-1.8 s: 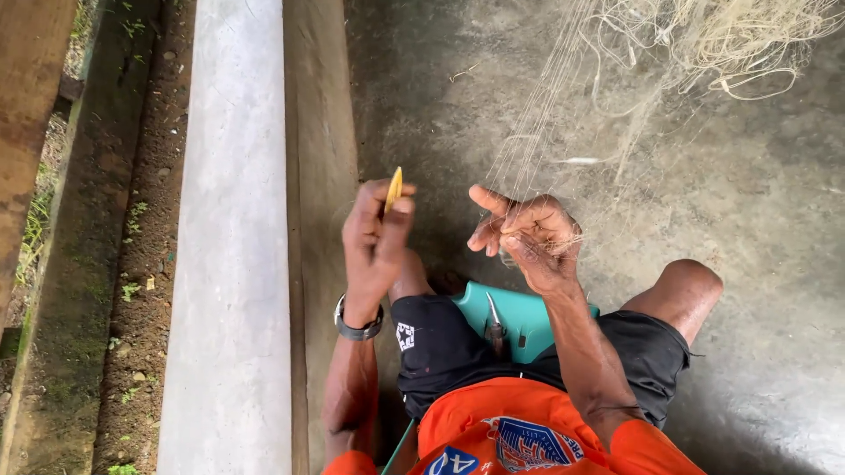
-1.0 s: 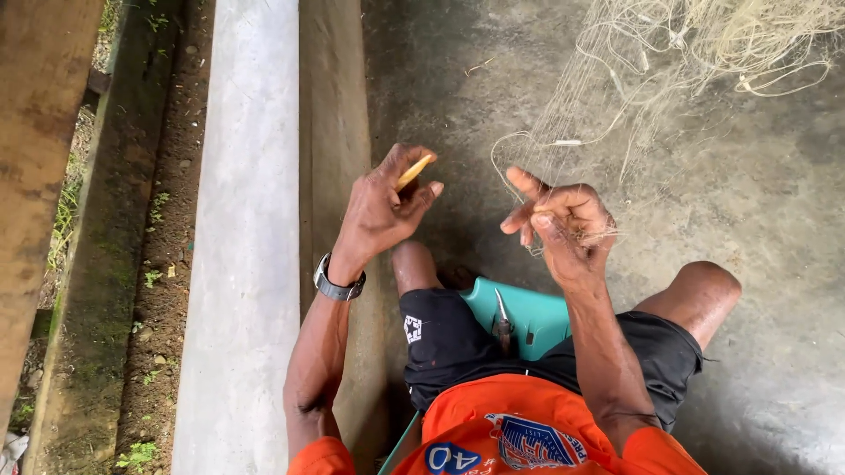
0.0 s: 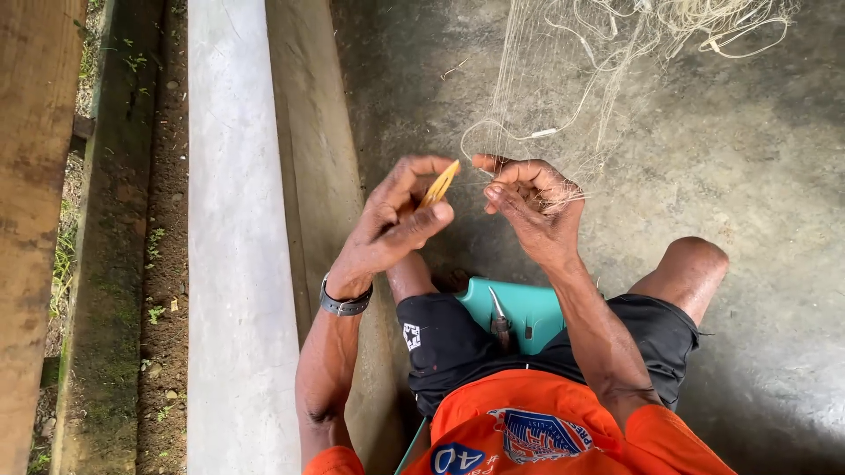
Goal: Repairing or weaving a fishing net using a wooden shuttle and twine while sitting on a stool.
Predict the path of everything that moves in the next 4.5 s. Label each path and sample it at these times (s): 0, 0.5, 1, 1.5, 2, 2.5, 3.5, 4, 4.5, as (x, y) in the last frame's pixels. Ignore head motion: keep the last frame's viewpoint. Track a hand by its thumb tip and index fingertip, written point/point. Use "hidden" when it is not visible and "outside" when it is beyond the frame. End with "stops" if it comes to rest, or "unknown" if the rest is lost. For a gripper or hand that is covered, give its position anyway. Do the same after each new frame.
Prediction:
wooden netting shuttle with twine: (436, 190) (356, 157) (279, 159) (441, 201) (412, 197) (379, 235) (380, 232) (347, 267) (423, 228)
pale nylon fishing net: (554, 92) (579, 86) (570, 88) (571, 97) (566, 97) (571, 110) (565, 108) (545, 109) (537, 116)
left hand: (446, 209)/(451, 170) (329, 142)/(343, 127) (233, 146)/(240, 122) (485, 197)/(485, 164) (452, 177)/(454, 182) (400, 207)/(402, 211) (408, 199)/(410, 194) (410, 231)/(373, 187) (466, 213)/(471, 211)
right hand: (480, 187)/(491, 179) (494, 179)/(507, 175) (493, 184)/(504, 178) (487, 196)/(501, 189) (529, 210)/(532, 204) (533, 203)/(533, 199) (512, 204)/(511, 202) (485, 208)/(485, 207) (486, 209)/(490, 207)

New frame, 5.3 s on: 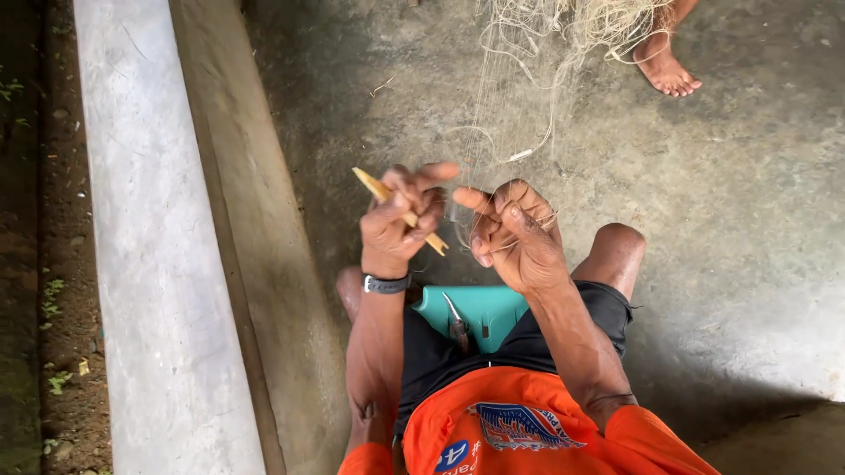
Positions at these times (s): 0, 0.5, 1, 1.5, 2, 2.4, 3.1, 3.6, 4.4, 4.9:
wooden netting shuttle with twine: (401, 211) (342, 253) (320, 262) (321, 250) (342, 234) (354, 226) (343, 226) (324, 240) (385, 269) (390, 273)
pale nylon fishing net: (522, 106) (447, 100) (421, 107) (432, 108) (461, 76) (492, 34) (480, 124) stops
left hand: (406, 200)/(410, 203) (328, 232)/(334, 230) (311, 246)/(316, 243) (313, 232)/(318, 228) (331, 217)/(338, 214) (334, 199)/(344, 199) (352, 202)/(356, 199) (356, 215)/(359, 215) (416, 225)/(428, 228) (417, 228)/(426, 222)
right hand: (511, 209)/(505, 209) (476, 178)/(471, 175) (452, 183)/(427, 170) (468, 180)/(461, 180) (466, 185)/(461, 179) (479, 174)/(478, 169) (478, 221)/(474, 211) (453, 219)/(452, 210) (440, 237)/(442, 224) (444, 237)/(441, 226)

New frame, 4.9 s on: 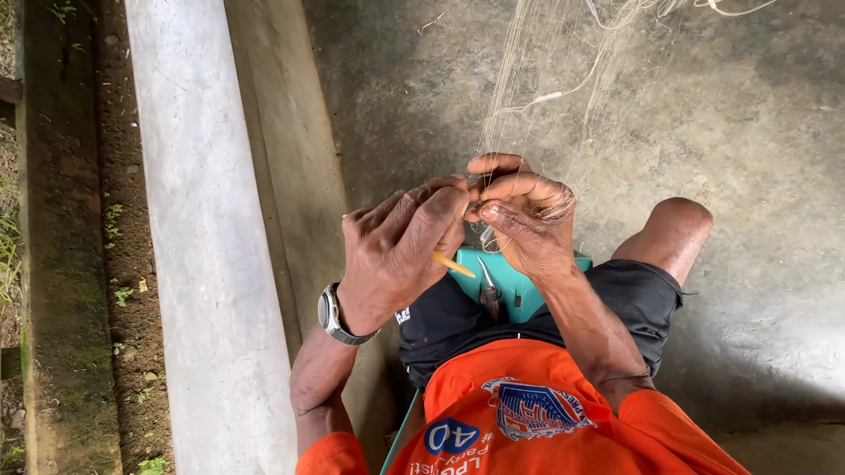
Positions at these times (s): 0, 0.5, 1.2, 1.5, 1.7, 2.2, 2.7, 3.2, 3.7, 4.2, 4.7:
wooden netting shuttle with twine: (425, 252) (407, 249) (411, 253) (405, 214) (407, 199) (452, 192) (472, 184) (491, 176) (519, 165) (482, 288) (476, 255)
pale nylon fishing net: (541, 86) (546, 82) (551, 83) (569, 86) (574, 81) (587, 73) (578, 67) (576, 55) (566, 30) (570, 46) (583, 48)
left hand: (459, 204)/(470, 199) (454, 218)/(465, 193) (482, 263)/(458, 175) (442, 204)/(444, 197) (420, 196)/(464, 192) (445, 201)/(489, 177) (448, 194)/(488, 171) (454, 187)/(488, 154) (504, 165)/(528, 145) (497, 288)/(495, 292) (486, 241)/(483, 235)
right hand: (486, 211)/(484, 198) (483, 214)/(480, 199) (498, 203)/(493, 198) (503, 203)/(497, 198) (508, 206)/(503, 202) (509, 206)/(504, 201) (507, 202)/(502, 197) (501, 194)/(503, 172) (488, 175)/(490, 165) (494, 163)/(495, 161) (501, 177)/(505, 168)

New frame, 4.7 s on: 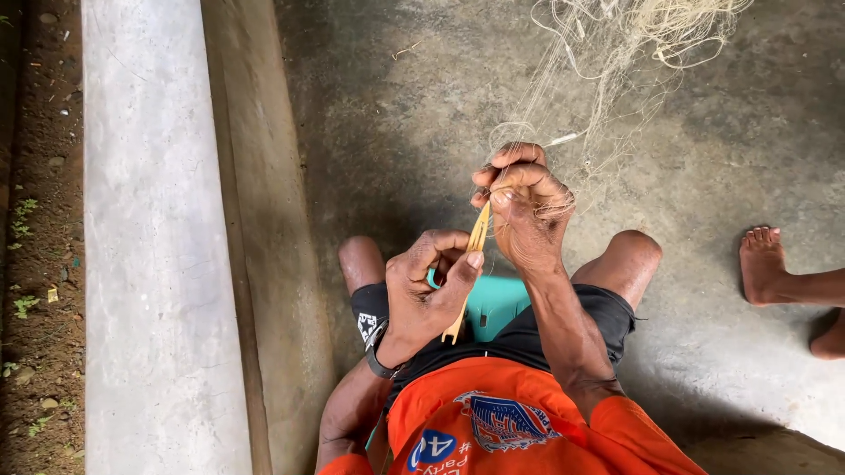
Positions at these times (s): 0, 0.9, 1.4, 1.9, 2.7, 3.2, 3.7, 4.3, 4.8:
wooden netting shuttle with twine: (469, 267) (255, 371) (412, 341) (433, 354) (401, 198) (438, 191) (410, 147) (345, 102) (303, 164)
pale nylon fishing net: (574, 86) (580, 99) (589, 111) (616, 120) (600, 96) (589, 96) (598, 102) (585, 108) (596, 104)
left hand: (479, 253)/(476, 248) (259, 357)/(245, 358) (411, 328)/(440, 308) (463, 330)/(486, 327) (459, 154)/(466, 143) (489, 150)/(500, 141) (453, 108)/(463, 97) (383, 47)/(390, 39) (351, 113)/(352, 105)
right hand: (493, 194)/(495, 187) (509, 195)/(505, 191) (516, 205)/(515, 199) (546, 214)/(542, 211) (523, 200)/(515, 186) (506, 211)/(508, 183) (524, 201)/(524, 198) (526, 205)/(528, 205) (533, 210)/(529, 204)

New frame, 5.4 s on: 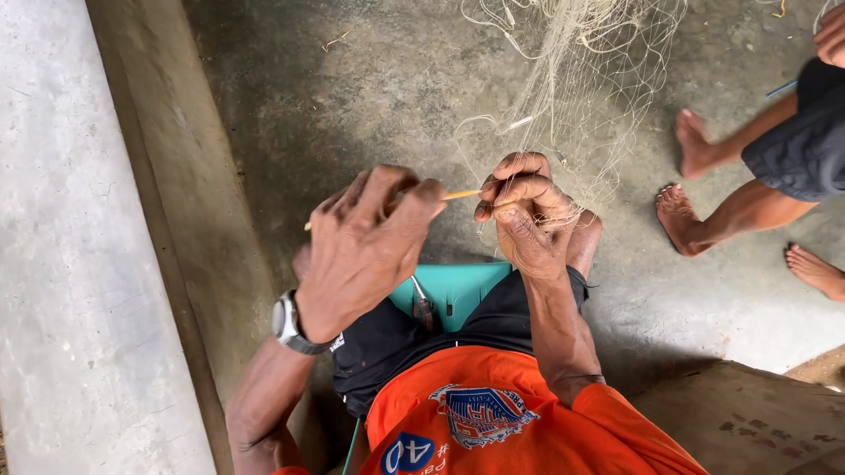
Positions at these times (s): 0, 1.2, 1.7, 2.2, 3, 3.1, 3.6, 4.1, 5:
wooden netting shuttle with twine: (393, 210) (484, 274) (452, 348) (459, 257) (423, 331) (353, 392) (419, 375) (473, 362) (507, 213)
pale nylon fishing net: (574, 86) (569, 84) (561, 82) (568, 77) (559, 85) (556, 88) (551, 92) (591, 110) (612, 108)
left hand: (404, 193)/(427, 200) (510, 270)/(494, 273) (440, 354)/(458, 365) (465, 261)/(473, 238) (421, 328)/(439, 328) (352, 408)/(365, 391) (432, 351)/(446, 322) (474, 343)/(491, 322) (538, 212)/(551, 208)
right hand: (502, 209)/(497, 202) (500, 191)/(500, 188) (501, 192)/(502, 188) (504, 198)/(504, 195) (500, 191)/(497, 191) (500, 192)/(496, 190) (504, 194)/(501, 190) (527, 219)/(524, 221) (578, 225)/(574, 222)

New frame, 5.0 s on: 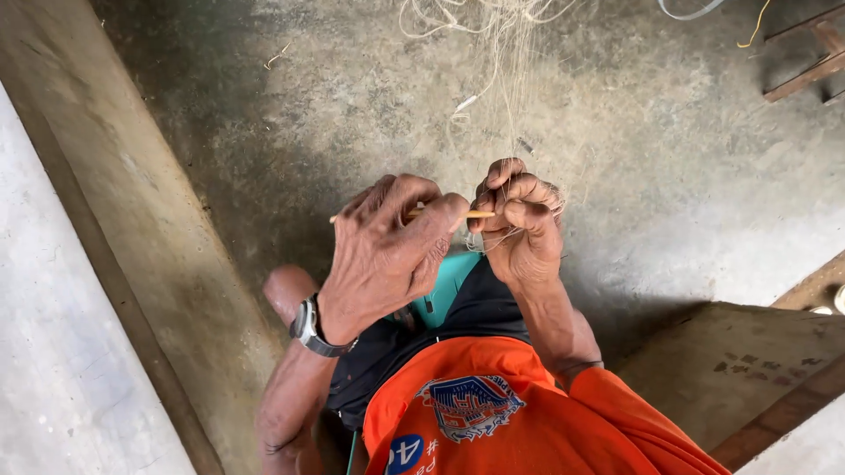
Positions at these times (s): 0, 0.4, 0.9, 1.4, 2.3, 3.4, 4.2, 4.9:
wooden netting shuttle with twine: (415, 215) (422, 204) (408, 363) (386, 325) (417, 374) (420, 382) (449, 347) (362, 199)
pale nylon fishing net: (512, 86) (501, 83) (481, 36) (471, 9) (480, 17) (484, 11) (485, 94) (491, 90)
left hand: (445, 208)/(457, 202) (457, 213)/(466, 192) (405, 360)/(417, 321) (395, 306)/(405, 286) (431, 350)/(442, 332) (430, 356)/(450, 337) (472, 358)/(479, 293) (403, 185)/(414, 191)
right hand: (506, 208)/(501, 206) (490, 217)/(490, 205) (444, 183)/(444, 184) (449, 212)/(441, 208) (460, 220)/(445, 214) (454, 223)/(445, 217) (481, 200)/(463, 202) (487, 196)/(452, 214)

